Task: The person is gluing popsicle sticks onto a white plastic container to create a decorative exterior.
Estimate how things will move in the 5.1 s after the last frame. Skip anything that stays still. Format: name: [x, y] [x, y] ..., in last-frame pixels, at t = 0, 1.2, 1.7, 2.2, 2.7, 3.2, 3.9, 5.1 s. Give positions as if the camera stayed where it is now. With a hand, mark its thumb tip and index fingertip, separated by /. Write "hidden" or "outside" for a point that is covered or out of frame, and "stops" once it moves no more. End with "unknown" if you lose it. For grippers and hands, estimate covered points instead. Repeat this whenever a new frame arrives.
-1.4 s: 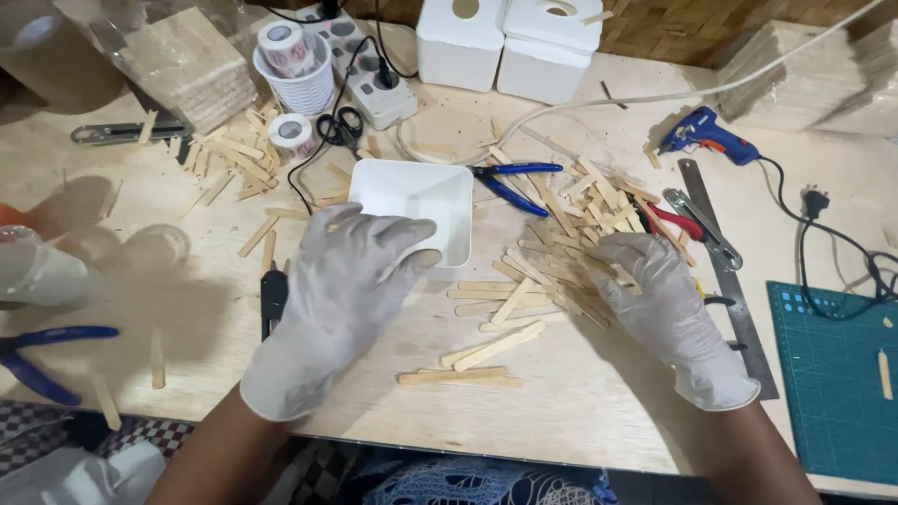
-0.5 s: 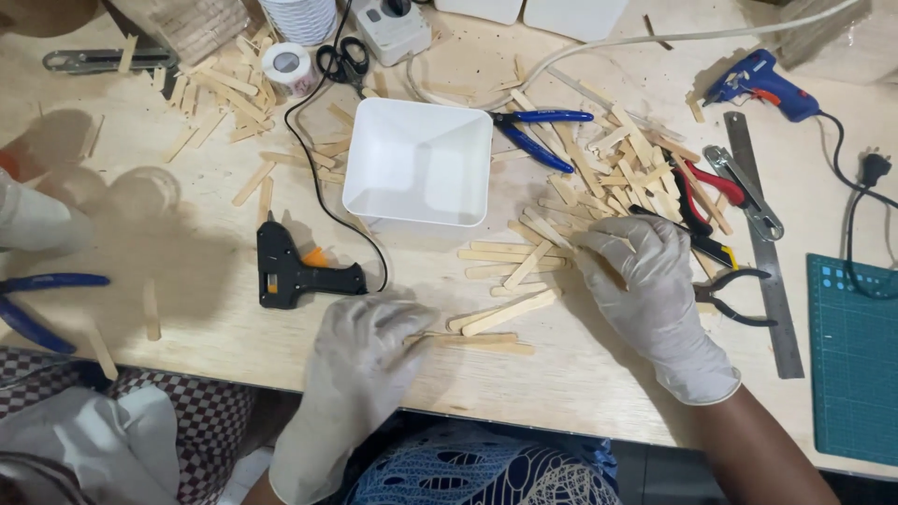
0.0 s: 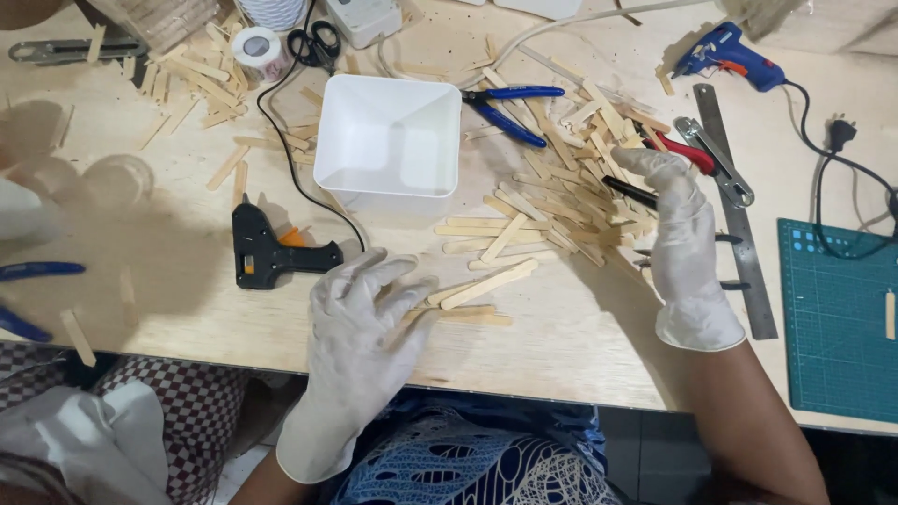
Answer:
black hot glue gun: [267, 252] [267, 252] [267, 252] [267, 252] [267, 252] [267, 252] [259, 247] [294, 239]
pointed wooden popsicle stick: hidden hidden hidden hidden hidden [368, 343] [193, 311] [200, 265]
left hand: [436, 311]/[432, 289] [509, 314]/[486, 343] [457, 289]/[450, 221] [295, 347]/[300, 335] [310, 359]/[313, 352] [371, 364]/[367, 344] [166, 347]/[171, 363] [188, 281]/[183, 280]
right hand: [677, 168]/[616, 155] [547, 292]/[490, 305] [557, 241]/[569, 210] [586, 237]/[583, 237] [604, 221]/[591, 210] [392, 341]/[383, 326] [288, 295]/[265, 224] [282, 257]/[305, 263]

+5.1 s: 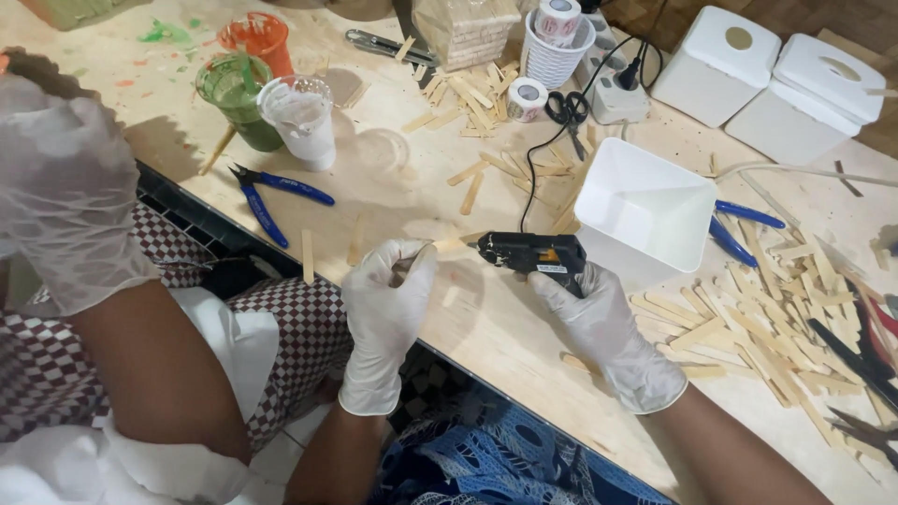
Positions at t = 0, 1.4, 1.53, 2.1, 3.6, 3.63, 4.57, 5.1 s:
white plastic container: [644, 213] [644, 213] [644, 213] [644, 213] [644, 213] [644, 213] [658, 212] [702, 224]
pointed wooden popsicle stick: [446, 244] [445, 250] [446, 250] [445, 250] [715, 326] [725, 325] [822, 273] [816, 271]
left hand: [431, 253]/[427, 250] [431, 259]/[429, 259] [431, 261]/[429, 260] [429, 259]/[427, 259] [693, 295]/[693, 285] [707, 294]/[705, 286] [628, 240]/[632, 230] [713, 261]/[675, 266]
right hand: [519, 267]/[534, 280] [525, 275]/[535, 289] [525, 275]/[535, 290] [520, 274]/[526, 281] [731, 345]/[710, 338] [733, 346]/[713, 337] [839, 315]/[829, 295] [823, 317]/[820, 294]

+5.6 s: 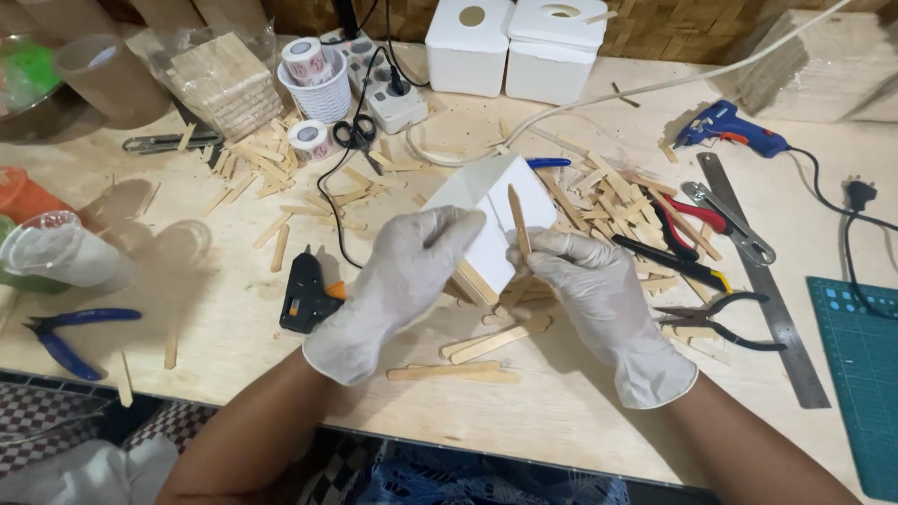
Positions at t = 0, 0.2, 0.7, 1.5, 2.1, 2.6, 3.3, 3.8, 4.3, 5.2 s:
white plastic container: [487, 224] [484, 227] [472, 227] [484, 204] [486, 208] [485, 207] [482, 208] [478, 198] [502, 216] [504, 217]
pointed wooden popsicle stick: [519, 224] [534, 217] [540, 235] [480, 256] [477, 258] [474, 261] [473, 264] [470, 255] [482, 272] [483, 282]
left hand: [477, 226]/[479, 256] [492, 288]/[491, 262] [481, 299]/[485, 246] [488, 281]/[476, 217] [486, 274]/[482, 224] [457, 252]/[473, 219] [458, 254]/[465, 223] [446, 246]/[446, 211] [469, 268]/[477, 230] [468, 265]/[486, 234]
right hand: [521, 258]/[519, 235] [535, 252]/[531, 235] [544, 273]/[536, 249] [511, 270]/[515, 256] [506, 273]/[507, 257] [507, 274]/[500, 263] [507, 276]/[497, 263] [519, 274]/[526, 256] [512, 279]/[536, 272] [507, 282]/[532, 271]

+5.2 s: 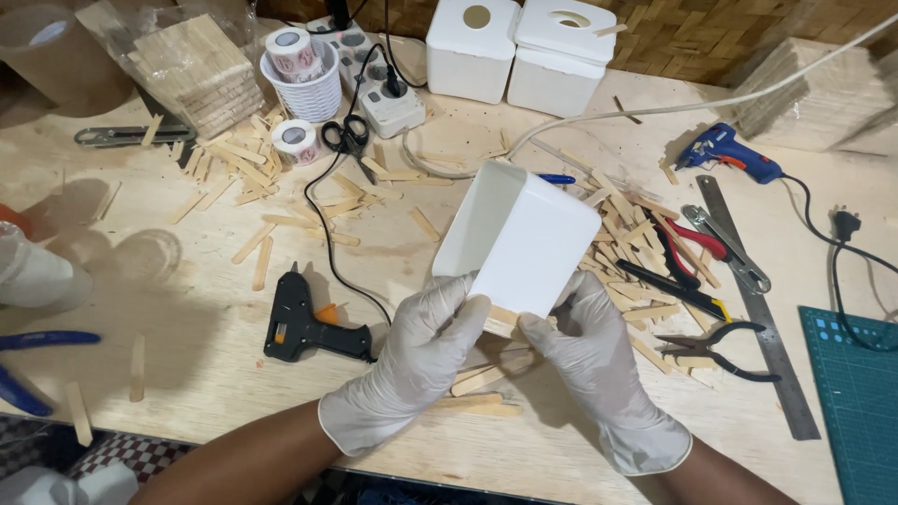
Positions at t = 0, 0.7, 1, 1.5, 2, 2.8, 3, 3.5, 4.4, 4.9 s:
white plastic container: [519, 241] [515, 240] [496, 225] [479, 214] [481, 217] [514, 244] [502, 228] [407, 187] [313, 152] [408, 200]
pointed wooden popsicle stick: [500, 316] [494, 313] [485, 292] [474, 282] [477, 287] [494, 320] [493, 307] [418, 272] [357, 232] [427, 279]
left hand: [487, 300]/[507, 265] [492, 308]/[500, 275] [470, 283]/[468, 238] [462, 273]/[455, 234] [467, 275]/[466, 240] [488, 312]/[495, 273] [483, 302]/[488, 264] [420, 267]/[433, 231] [356, 224]/[350, 180] [428, 267]/[443, 226]
right hand: [525, 316]/[549, 302] [527, 317]/[538, 296] [529, 311]/[526, 311] [651, 220]/[638, 235] [576, 262]/[559, 279] [519, 322]/[527, 329] [556, 273]/[536, 315] [562, 262]/[556, 278] [424, 269]/[411, 239] [550, 262]/[550, 248]

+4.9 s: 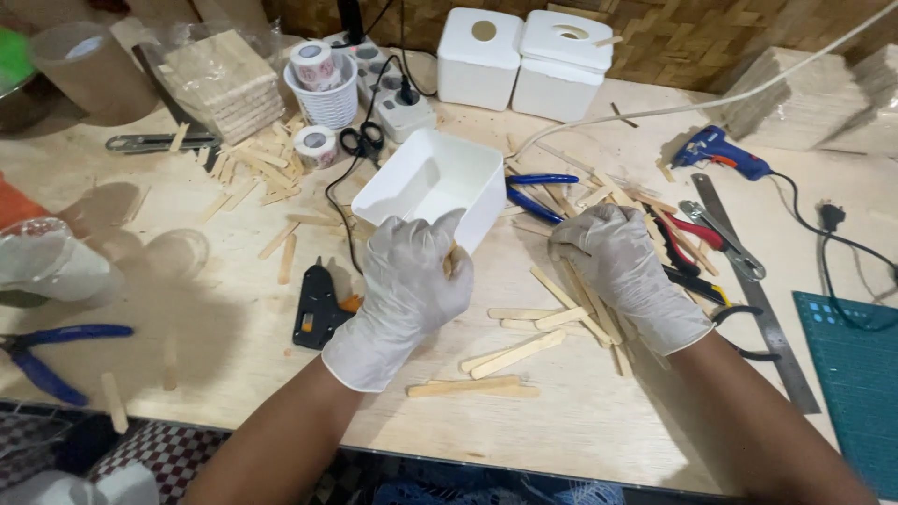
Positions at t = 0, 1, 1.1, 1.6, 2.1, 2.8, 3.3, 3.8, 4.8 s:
white plastic container: [432, 189] [445, 211] stops
black hot glue gun: [317, 311] [317, 311] [317, 311] [317, 311] [317, 311] [317, 311] [317, 311] [317, 311] [339, 307]
pointed wooden popsicle stick: [450, 261] hidden hidden hidden hidden [464, 275] hidden hidden hidden
pointed wooden popsicle stick: hidden hidden hidden hidden hidden hidden hidden [611, 306] [244, 358]
left hand: [451, 250]/[465, 212] [515, 296]/[561, 272] [516, 296]/[552, 274] [511, 292]/[546, 278] [516, 291]/[540, 277] [570, 372]/[586, 330] [567, 315]/[588, 294] [527, 332]/[526, 309] [246, 416]/[304, 364]
right hand: [558, 253]/[558, 240] [607, 291]/[605, 284] [605, 292]/[606, 285] [636, 270]/[646, 272] [665, 263]/[668, 250] [635, 294]/[626, 283] [654, 271]/[643, 258] [628, 299]/[625, 296] [338, 341]/[377, 303]

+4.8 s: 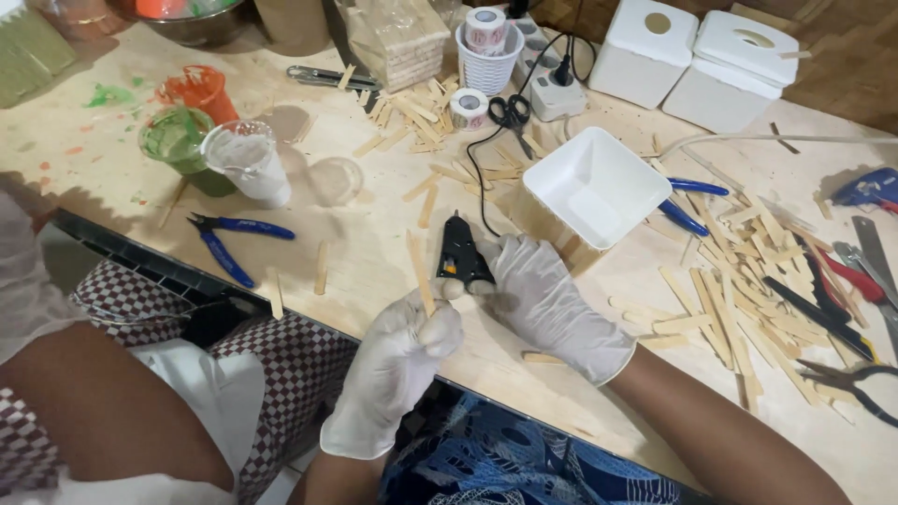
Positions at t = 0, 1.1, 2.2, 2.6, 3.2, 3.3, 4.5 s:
black hot glue gun: [462, 258] [537, 256] [527, 258] [529, 258] [527, 257] [525, 260] [516, 251]
pointed wooden popsicle stick: [420, 272] [446, 247] [462, 246] [462, 245] [461, 245] [458, 248] [530, 249]
left hand: [422, 321]/[461, 293] [451, 278]/[445, 259] [453, 283]/[448, 269] [457, 283]/[452, 270] [453, 283]/[450, 267] [456, 283]/[452, 269] [526, 295]/[527, 278]
right hand: [461, 288]/[500, 262] [523, 276]/[541, 302] [522, 274]/[541, 301] [522, 273]/[533, 299] [512, 273]/[527, 294] [517, 283]/[531, 301] [552, 300]/[539, 267]

